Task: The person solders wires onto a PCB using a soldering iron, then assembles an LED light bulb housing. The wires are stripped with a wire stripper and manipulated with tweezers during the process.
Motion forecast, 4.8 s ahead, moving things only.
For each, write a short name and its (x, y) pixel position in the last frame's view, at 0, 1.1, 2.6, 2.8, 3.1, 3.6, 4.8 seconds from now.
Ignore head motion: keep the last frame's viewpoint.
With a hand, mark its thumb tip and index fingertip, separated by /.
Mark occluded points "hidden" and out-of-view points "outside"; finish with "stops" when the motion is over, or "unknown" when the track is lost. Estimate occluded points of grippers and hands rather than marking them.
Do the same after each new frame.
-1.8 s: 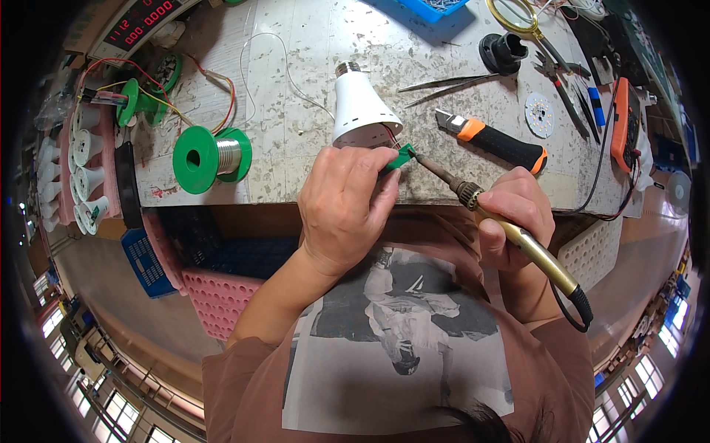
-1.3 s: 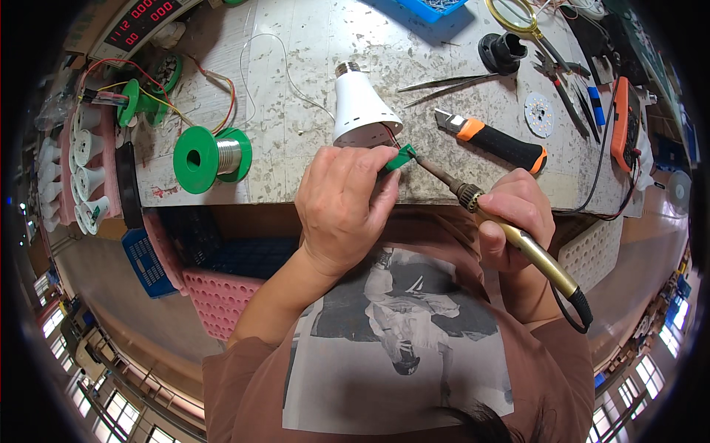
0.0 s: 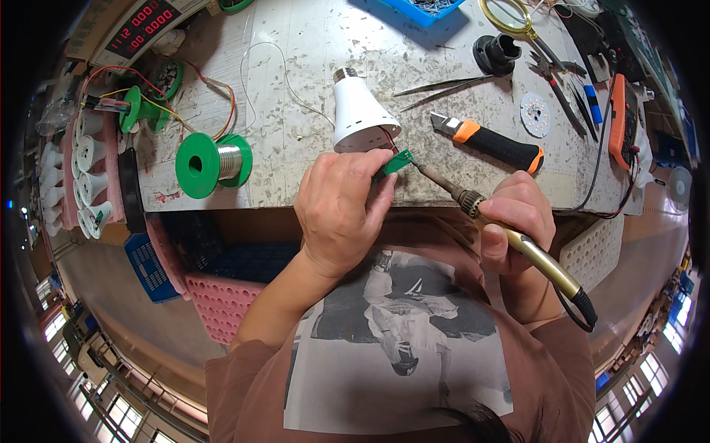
soldering iron with gold handle: (500, 227) (500, 228) hidden (499, 225) (498, 225) (499, 226) (629, 158)
small green circuit board: (395, 164) (396, 163) (397, 164) (397, 164) (397, 164) hidden (373, 160)

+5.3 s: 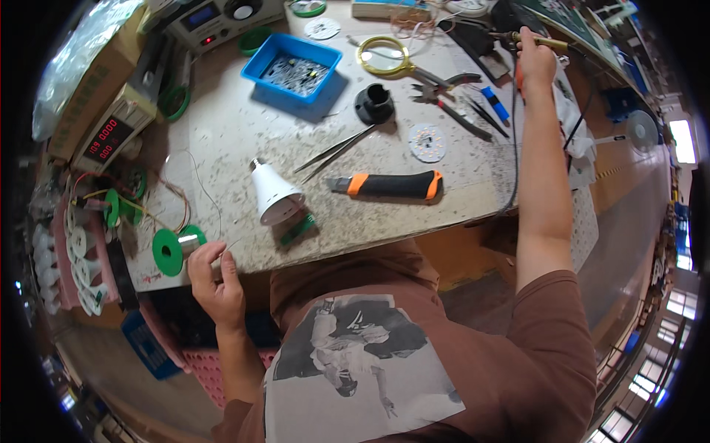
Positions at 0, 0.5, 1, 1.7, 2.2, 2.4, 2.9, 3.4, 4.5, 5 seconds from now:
soldering iron with gold handle: (528, 41) (489, 35) stops
small green circuit board: (297, 230) (299, 232) (295, 223) (279, 220) (278, 219) (278, 219) (272, 220) (260, 218) (263, 224) (259, 225)
white LED bulb housing: (274, 193) (274, 193) (274, 193) (274, 193) (274, 193) (274, 193) (274, 193) (274, 193) (274, 193) (254, 170)
dark metal tweezers: (336, 150) (336, 150) (330, 143) (313, 236) (313, 238) (313, 239) (310, 239) (300, 236) (301, 243) (304, 210)
left hand: (222, 254)/(219, 247) (301, 247)/(282, 231) (292, 235)/(283, 225) (277, 233)/(275, 221) (277, 233)/(274, 220) (277, 233)/(274, 220) (273, 232)/(272, 222) (262, 229)/(264, 219) (262, 229)/(257, 220) (262, 232)/(257, 220)
right hand: (519, 29)/(518, 41) (423, 99)/(415, 85) (336, 152)/(324, 145) (309, 232)/(296, 236) (311, 233)/(297, 236) (311, 235)/(297, 236) (308, 233)/(292, 234) (297, 231)/(282, 234) (295, 238)/(282, 239) (300, 211)/(290, 208)

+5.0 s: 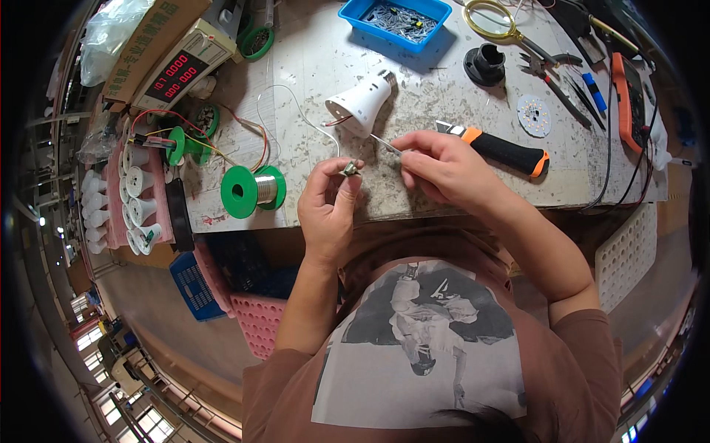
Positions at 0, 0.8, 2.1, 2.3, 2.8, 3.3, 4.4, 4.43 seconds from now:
soldering iron with gold handle: (597, 22) (597, 22) (605, 26) (644, 57) (400, 167) (384, 171) (430, 181) (432, 193)
small green circuit board: (349, 169) (381, 173) (391, 176) (396, 180) (384, 184) (371, 190) (392, 173) (392, 173)
white LED bulb housing: (361, 104) (348, 47) stops
dark metal tweezers: (408, 158) (414, 109) stops
length of silver solder wire: (300, 107) (300, 107) (299, 114) (300, 111) (306, 119) (297, 123) (304, 124) (304, 124)
left hand: (354, 176)/(350, 163) (369, 187)/(352, 175) (385, 182)/(377, 182) (388, 182)/(379, 181) (383, 201)/(374, 197) (358, 196)/(349, 196) (382, 199)/(377, 199) (382, 199)/(377, 198)
right hand: (403, 158)/(389, 154) (461, 97)/(459, 70) (609, 24)/(603, 23) (645, 52)/(641, 49) (405, 205)/(400, 185) (392, 203)/(383, 183) (453, 203)/(462, 163) (457, 213)/(467, 171)

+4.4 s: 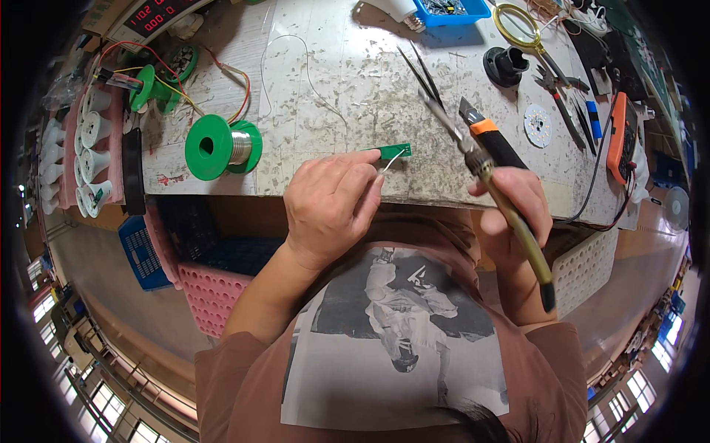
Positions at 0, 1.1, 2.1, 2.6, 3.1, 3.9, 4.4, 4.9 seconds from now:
soldering iron with gold handle: (491, 186) (479, 217) (477, 215) (477, 210) (480, 209) (511, 223) hidden hidden
small green circuit board: (390, 152) (392, 149) (392, 146) (396, 142) (395, 144) (381, 135) stops
left hand: (374, 179)/(371, 177) (379, 174)/(376, 169) (378, 167)/(377, 165) (387, 162)/(385, 147) (383, 156)/(385, 138) (372, 143)/(372, 121) (375, 138)/(373, 114) (374, 141)/(371, 113)
right hand: (464, 208)/(485, 167) (451, 233)/(471, 196) (448, 224)/(463, 196) (452, 221)/(464, 190) (460, 219)/(467, 187) (461, 229)/(478, 196) unknown

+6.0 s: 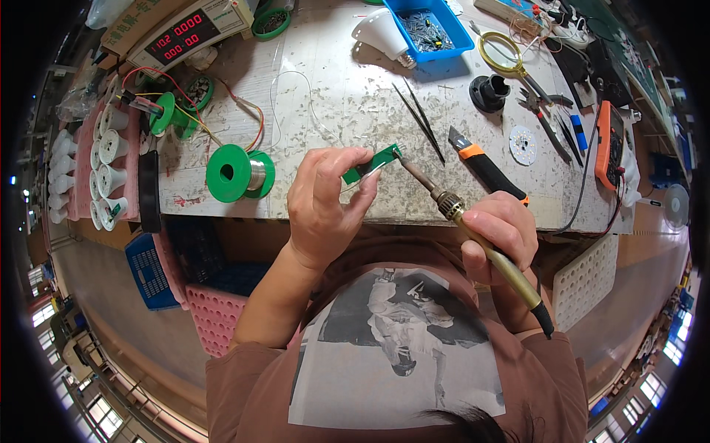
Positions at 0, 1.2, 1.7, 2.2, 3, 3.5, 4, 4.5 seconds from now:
small green circuit board: (373, 163) (358, 153) stops
left hand: (370, 170)/(360, 148) (357, 161)/(344, 146) (360, 163)/(347, 151) stops

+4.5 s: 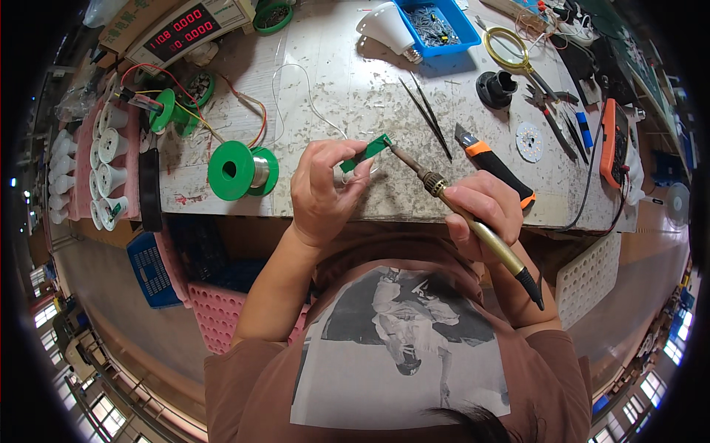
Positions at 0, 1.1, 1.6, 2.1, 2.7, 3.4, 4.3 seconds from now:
small green circuit board: (366, 153) (355, 156) (355, 158) (356, 158) (357, 159) (357, 157) (350, 156)
left hand: (365, 160)/(350, 149) (354, 166)/(335, 162) (357, 166)/(338, 163) (356, 167)/(337, 164) (357, 167)/(338, 164) (356, 167)/(334, 167) (351, 165)/(324, 171)
right hand: (439, 214)/(447, 192) (443, 218)/(448, 189) (427, 212)/(434, 190) (426, 215)/(433, 192) (424, 216)/(432, 193) (429, 223)/(436, 194) (451, 215)/(458, 187)

